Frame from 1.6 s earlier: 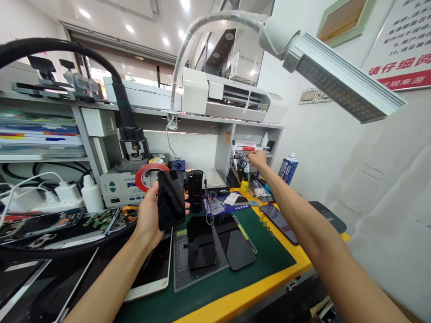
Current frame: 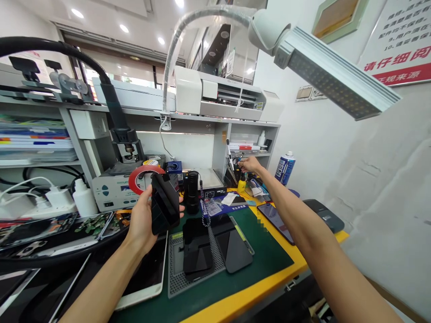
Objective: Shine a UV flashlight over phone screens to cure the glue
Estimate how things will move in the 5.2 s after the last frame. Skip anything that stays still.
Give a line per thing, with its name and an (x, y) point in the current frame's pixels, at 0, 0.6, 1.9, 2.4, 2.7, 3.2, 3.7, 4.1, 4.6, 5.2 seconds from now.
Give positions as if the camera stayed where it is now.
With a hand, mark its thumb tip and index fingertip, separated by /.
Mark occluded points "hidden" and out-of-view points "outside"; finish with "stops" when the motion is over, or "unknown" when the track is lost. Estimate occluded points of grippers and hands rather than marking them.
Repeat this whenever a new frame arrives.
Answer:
slim white brush with dark head: (229, 153) (229, 153) (229, 153) (229, 153) (229, 153) (229, 153) (228, 154) (240, 148) (235, 152) (233, 153)

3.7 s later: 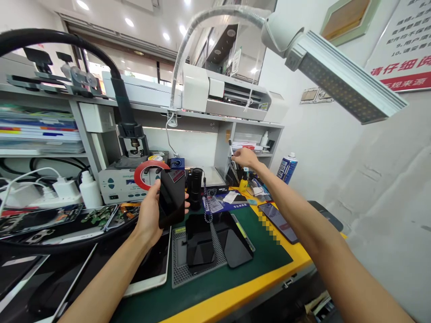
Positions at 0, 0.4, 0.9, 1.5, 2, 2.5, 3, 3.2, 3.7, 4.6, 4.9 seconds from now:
black smartphone: (172, 197) (172, 197) (171, 198) (172, 198) (161, 191) (150, 189) (151, 190) (152, 190) (183, 211) (209, 227) (209, 226)
black UV flashlight with wrist strap: hidden hidden hidden hidden hidden hidden (183, 176) (187, 156) (236, 160) (241, 180) (241, 181)
slim white brush with dark head: (232, 153) (243, 147) (238, 151) stops
left hand: (163, 182)/(183, 188) (163, 181)/(183, 189) (162, 182)/(183, 189) (163, 182)/(183, 188) (147, 176)/(172, 179) (134, 175)/(164, 176) (136, 176)/(164, 176) (139, 175)/(166, 176) (179, 186)/(201, 198) (204, 203)/(226, 221) (203, 202)/(225, 219)
right hand: (233, 159)/(236, 156) (237, 156)/(241, 154) (233, 157)/(238, 155) (234, 158)/(238, 156) (226, 158)/(230, 155) (180, 170)/(185, 167) (180, 162)/(186, 161) (185, 142)/(191, 142) (249, 127)/(241, 134) (255, 161)/(251, 166) (254, 161)/(251, 168)

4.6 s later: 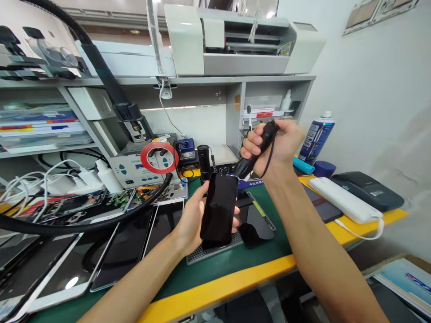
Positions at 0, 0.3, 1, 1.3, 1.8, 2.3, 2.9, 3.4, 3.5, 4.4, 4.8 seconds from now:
black UV flashlight with wrist strap: (255, 153) (254, 153) (247, 157) (247, 157) (253, 153) (256, 153) (255, 152) (257, 151) (257, 151) (241, 161) (230, 172)
left hand: (211, 182)/(238, 201) (211, 182)/(237, 198) (211, 183)/(239, 200) (211, 183)/(238, 199) (210, 180)/(235, 198) (207, 179)/(237, 200) (207, 179)/(236, 200) (208, 179)/(237, 198) (207, 180)/(237, 198) (204, 179)/(232, 192) (201, 179)/(226, 191)
right hand: (273, 123)/(267, 131) (272, 123)/(266, 133) (260, 128)/(256, 139) (260, 130)/(256, 138) (269, 123)/(264, 133) (272, 122)/(268, 132) (272, 122)/(268, 133) (275, 121)/(269, 133) (277, 121)/(271, 132) (254, 124)/(249, 141) (235, 140)/(230, 165)

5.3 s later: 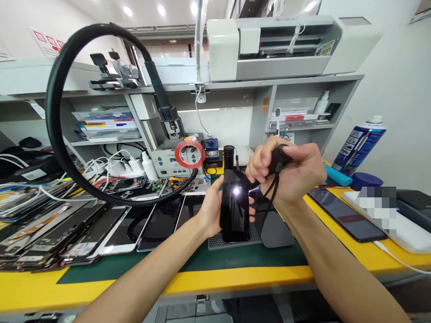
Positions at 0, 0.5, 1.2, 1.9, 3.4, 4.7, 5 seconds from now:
black UV flashlight with wrist strap: (267, 169) (270, 163) (278, 160) (283, 157) (283, 156) (276, 160) (267, 165)
left hand: (226, 177)/(251, 193) (228, 177)/(254, 194) (231, 179)/(258, 199) (233, 180)/(260, 198) (233, 179)/(260, 198) (243, 196)/(251, 206) (242, 195)/(251, 205)
right hand: (283, 149)/(273, 165) (293, 133)/(283, 149) (287, 119)/(292, 138) (302, 126)/(296, 136) (303, 123)/(294, 136) (294, 133)/(286, 140) (284, 135)/(277, 144)

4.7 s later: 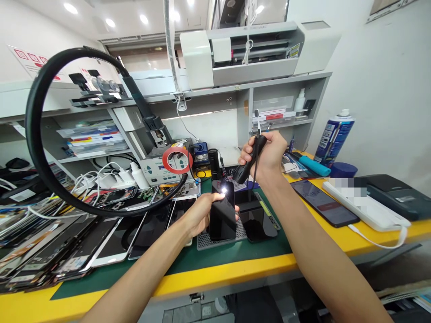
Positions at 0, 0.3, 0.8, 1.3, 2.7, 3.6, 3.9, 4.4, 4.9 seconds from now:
black smartphone: (223, 208) (221, 210) (213, 200) (211, 200) (216, 207) (220, 211) (221, 212) (223, 213) (226, 216)
black UV flashlight with wrist strap: (250, 160) (243, 165) (235, 172) (225, 178) (253, 154) (247, 161) (251, 161) (247, 161) (243, 161)
left hand: (226, 196)/(234, 204) (225, 195)/(234, 203) (219, 187)/(227, 188) (219, 186)/(224, 186) (210, 178)/(233, 195) (213, 182)/(238, 195) (214, 182)/(239, 196) (216, 183)/(242, 198) (218, 185)/(244, 200)
right hand: (263, 134)/(257, 141) (255, 136)/(250, 145) (240, 146)/(246, 159) (235, 150)/(240, 164) (265, 115)/(250, 145) (270, 130)/(250, 152) (271, 132)/(256, 151) (265, 132)/(250, 151) (261, 129)/(244, 152)

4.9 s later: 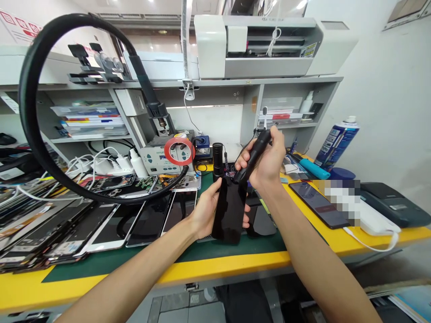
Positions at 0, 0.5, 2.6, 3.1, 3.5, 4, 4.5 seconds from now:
black UV flashlight with wrist strap: (252, 157) (244, 157) (240, 190) (274, 159) (261, 157) (252, 160) (251, 161)
left hand: (223, 179)/(249, 196) (225, 181)/(252, 195) (214, 176)/(243, 189) (219, 180)/(249, 202) (222, 180)/(250, 198) stops
right hand: (274, 126)/(255, 148) (264, 119)/(243, 148) (279, 200)/(277, 202) (324, 137)/(266, 157) (297, 120)/(260, 147) (283, 123)/(250, 150) (278, 123)/(248, 154)

